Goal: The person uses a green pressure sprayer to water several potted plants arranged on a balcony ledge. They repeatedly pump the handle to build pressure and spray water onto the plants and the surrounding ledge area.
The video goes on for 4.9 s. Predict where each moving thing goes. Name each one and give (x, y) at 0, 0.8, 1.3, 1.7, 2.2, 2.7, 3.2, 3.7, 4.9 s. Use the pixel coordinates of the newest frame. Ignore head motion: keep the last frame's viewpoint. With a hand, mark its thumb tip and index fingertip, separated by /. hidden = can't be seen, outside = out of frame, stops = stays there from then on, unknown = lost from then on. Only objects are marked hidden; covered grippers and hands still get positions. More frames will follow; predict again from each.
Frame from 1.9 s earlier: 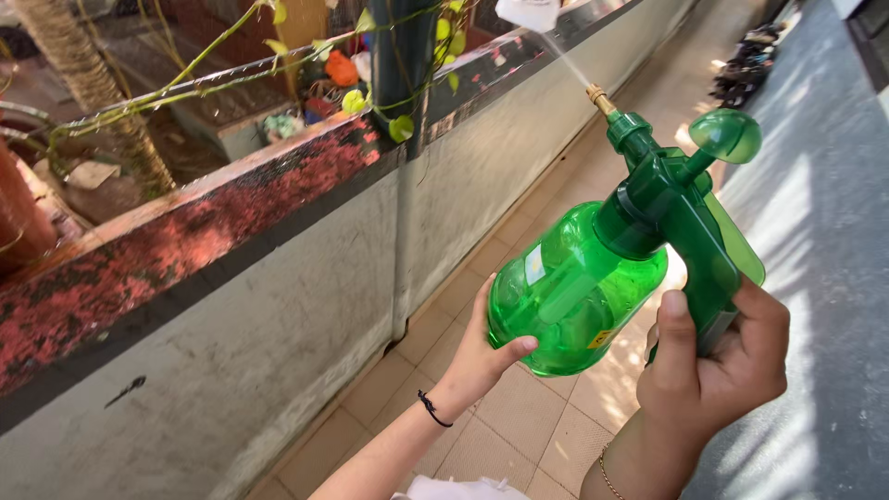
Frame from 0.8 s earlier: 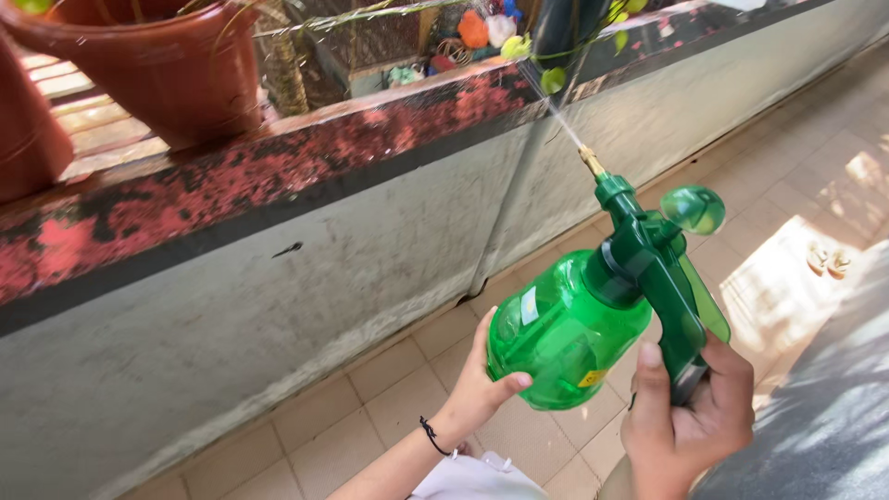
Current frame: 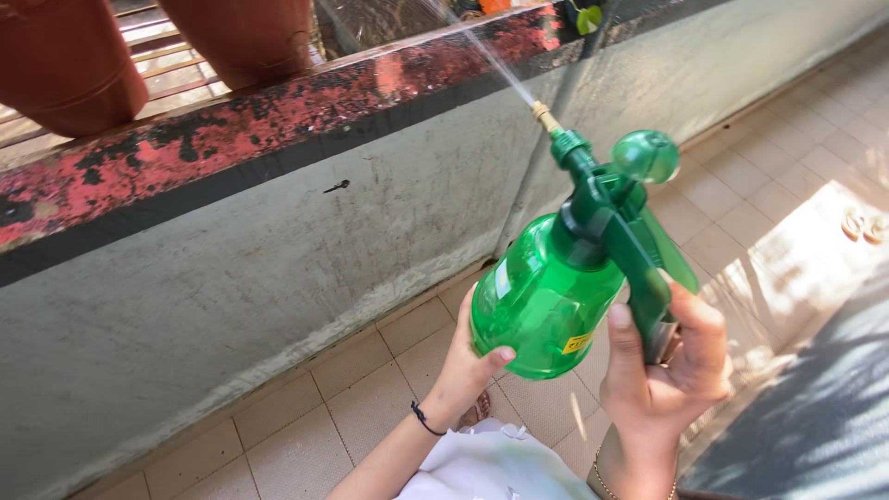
green pressure sprayer: (574, 256) (699, 211) (832, 134) (719, 123) (810, 2) outside outside outside outside
left hand: (512, 354)/(489, 283) (648, 284)/(609, 247) (713, 221)/(668, 172) (680, 195)/(640, 166) (717, 100)/(650, 64) (765, 99)/(666, 74) (822, 51)/(724, 20) (808, 58)/(713, 29) (821, 125)/(753, 103)
right hand: (622, 307)/(668, 286) (763, 218)/(793, 206) outside (775, 123)/(800, 107) (876, 39)/outside outside outside outside outside

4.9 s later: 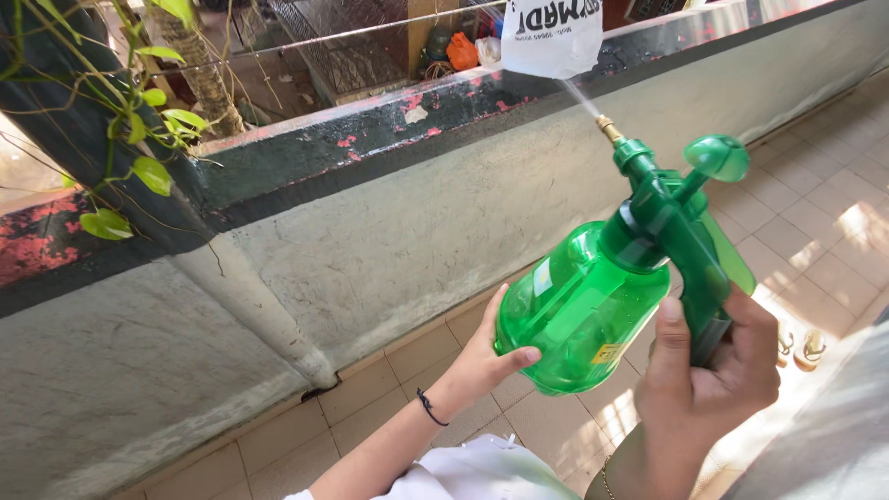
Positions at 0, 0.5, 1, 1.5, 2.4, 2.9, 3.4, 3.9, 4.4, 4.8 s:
green pressure sprayer: (621, 257) (608, 242) (480, 157) (522, 57) outside outside outside outside outside outside
left hand: (538, 356)/(506, 285) (526, 366)/(458, 273) (494, 272)/(400, 239) (523, 180)/(419, 167) (553, 141)/(438, 138) (558, 58)/(441, 21) (574, 4)/outside outside outside outside
right hand: (675, 300)/(717, 287) (682, 319)/(725, 301) (571, 176)/(596, 142) (610, 73)/(627, 45) outside outside outside outside outside outside

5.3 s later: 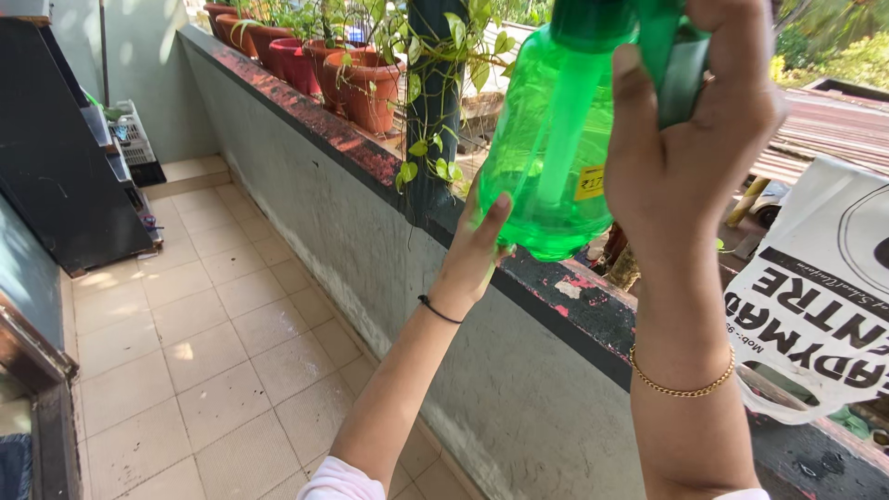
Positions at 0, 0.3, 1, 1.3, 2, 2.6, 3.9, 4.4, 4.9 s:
green pressure sprayer: (572, 104) (506, 157) (570, 221) (582, 220) (579, 261) (585, 390) (443, 255) (406, 286) (283, 204)
left hand: (503, 198)/(492, 163) (469, 243)/(471, 210) (498, 300)/(490, 259) (500, 287)/(502, 245) (517, 339)/(500, 292) (543, 457)/(524, 416) (380, 321)/(401, 278) (357, 344)/(391, 320) (260, 253)/(270, 240)
right hand: (643, 74)/(670, 21) (538, 135)/(558, 111) (606, 231)/(629, 225) (617, 233)/(643, 226) (628, 269)/(653, 262) (623, 388)/(641, 373) (437, 290)/(465, 288) (396, 291)/(415, 272) (305, 204)/(327, 175)

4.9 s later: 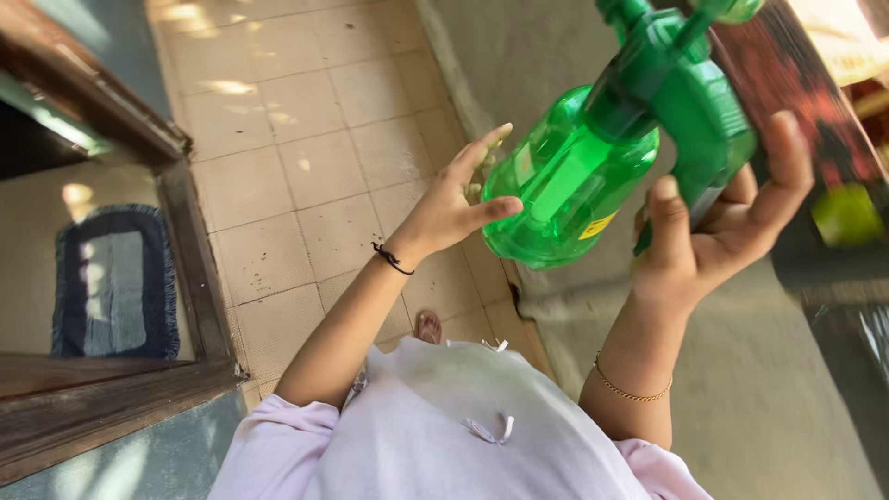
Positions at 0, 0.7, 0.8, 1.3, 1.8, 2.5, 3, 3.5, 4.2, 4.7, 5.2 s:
green pressure sprayer: (604, 136) outside outside outside outside outside outside outside outside outside outside
left hand: (508, 211)/(501, 135) outside outside outside outside outside outside outside outside outside outside
right hand: (664, 175)/(778, 134) outside outside outside outside outside outside outside outside outside outside

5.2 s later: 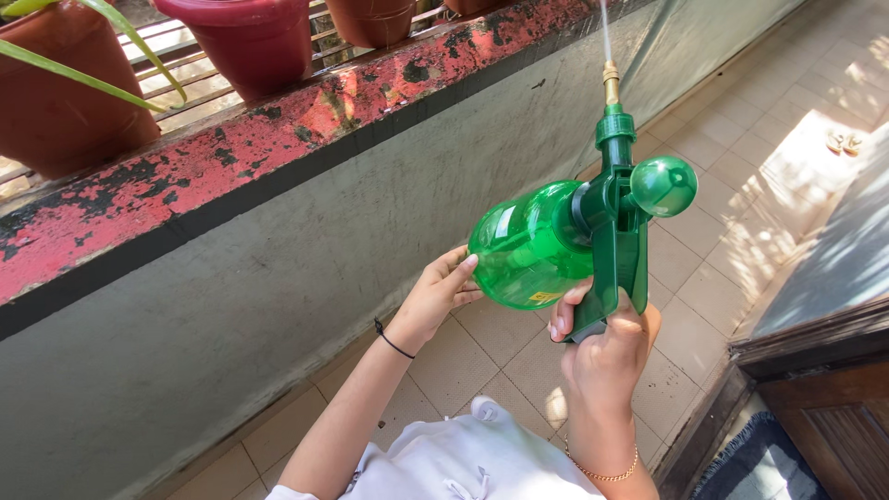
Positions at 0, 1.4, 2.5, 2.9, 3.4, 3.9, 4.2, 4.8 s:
green pressure sprayer: (567, 233) (642, 187) (704, 102) (706, 83) (726, 91) (782, 41) (794, 18) (811, 24)
left hand: (472, 258)/(482, 245) (550, 219)/(553, 213) (611, 143)/(607, 144) (616, 121)/(616, 125) (640, 129)/(638, 138) (685, 93)/(676, 105) (694, 74)/(687, 87) (711, 71)/(699, 78)
right hand: (620, 290)/(578, 296) (710, 219)/(664, 234) (773, 112)/(723, 129) (764, 88)/(718, 106) (792, 83)/(746, 102) (862, 23)/(812, 48) outside/(836, 24) outside/(846, 34)

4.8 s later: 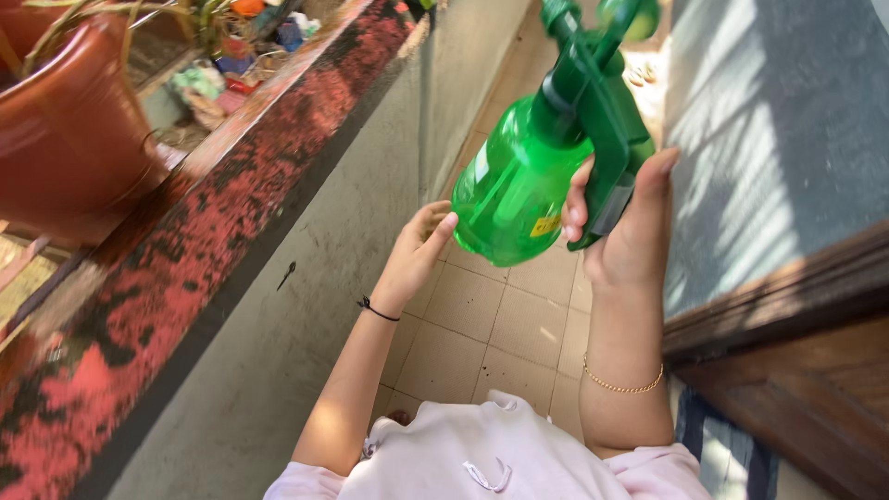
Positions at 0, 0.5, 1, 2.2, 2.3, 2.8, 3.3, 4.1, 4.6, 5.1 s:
green pressure sprayer: (542, 146) (559, 397) outside hidden hidden hidden hidden hidden hidden hidden
left hand: (454, 216)/(452, 202) (559, 413)/(584, 381) outside unknown
right hand: (674, 161)/(588, 186) (562, 447)/(550, 443) outside unknown

